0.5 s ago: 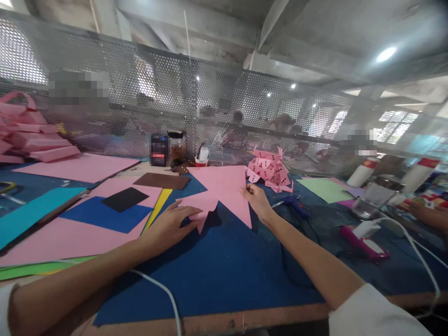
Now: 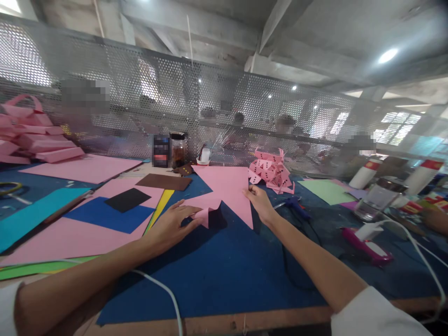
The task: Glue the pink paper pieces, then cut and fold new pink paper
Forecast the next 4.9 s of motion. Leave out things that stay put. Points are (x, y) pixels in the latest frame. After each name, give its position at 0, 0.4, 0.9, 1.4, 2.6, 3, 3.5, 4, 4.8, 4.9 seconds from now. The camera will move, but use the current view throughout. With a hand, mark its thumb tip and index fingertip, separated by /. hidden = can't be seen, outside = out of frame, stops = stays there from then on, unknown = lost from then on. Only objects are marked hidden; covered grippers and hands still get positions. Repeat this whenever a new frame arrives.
pink paper triangle: (202, 204) (202, 205) (202, 205) (202, 206) (177, 177) (132, 164) (120, 203) stops
pink paper triangle: (232, 186) (231, 187) (231, 187) (231, 188) (233, 182) (233, 182) (227, 187) (229, 221) (217, 229) (216, 228)
left hand: (202, 219)/(203, 214) (203, 218)/(205, 220) (203, 218)/(205, 221) (204, 219)/(207, 222) (161, 165)/(166, 168) (113, 166)/(108, 153) (127, 221)/(131, 201) (201, 244)/(213, 239) (201, 245)/(203, 247) (202, 245)/(203, 247)
right hand: (242, 189)/(243, 192) (241, 190)/(241, 192) (240, 191)/(241, 193) (240, 192)/(240, 193) (244, 188)/(244, 190) (244, 188)/(244, 189) (240, 192)/(240, 193) (238, 216)/(239, 217) (225, 254)/(227, 249) (225, 252)/(227, 248)

